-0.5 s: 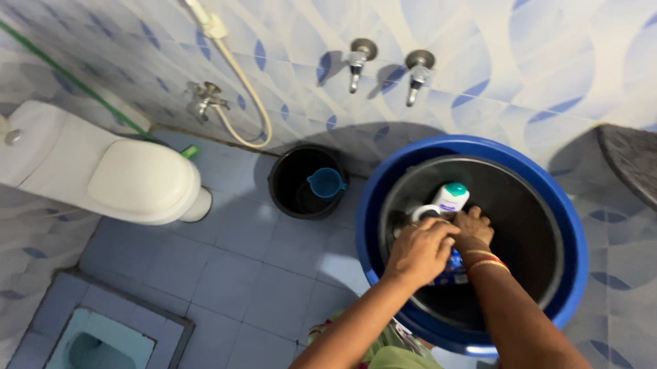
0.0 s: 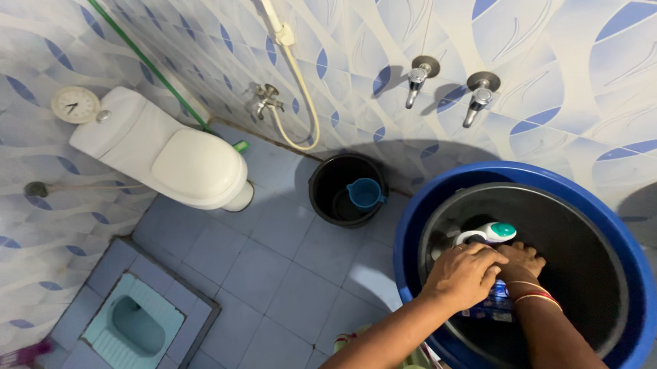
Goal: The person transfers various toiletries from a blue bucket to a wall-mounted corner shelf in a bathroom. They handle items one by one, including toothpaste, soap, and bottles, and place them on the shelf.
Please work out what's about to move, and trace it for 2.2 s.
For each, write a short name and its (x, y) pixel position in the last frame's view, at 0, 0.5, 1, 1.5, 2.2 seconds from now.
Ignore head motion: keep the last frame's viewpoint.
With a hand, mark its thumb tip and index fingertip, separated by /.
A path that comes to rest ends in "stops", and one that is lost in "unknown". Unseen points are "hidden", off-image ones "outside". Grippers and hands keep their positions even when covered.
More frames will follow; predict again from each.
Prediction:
small lime-green toiletry pack: hidden hidden (514, 258) (551, 261) (528, 282)
left hand: (497, 267)/(502, 259) (502, 266)/(507, 258) (505, 265)/(514, 256) (528, 283)/(521, 242) (515, 303)/(518, 269)
right hand: (493, 265)/(501, 255) (488, 260)/(491, 254) (518, 265)/(528, 256) (537, 277)/(544, 258) (531, 303)/(554, 276)

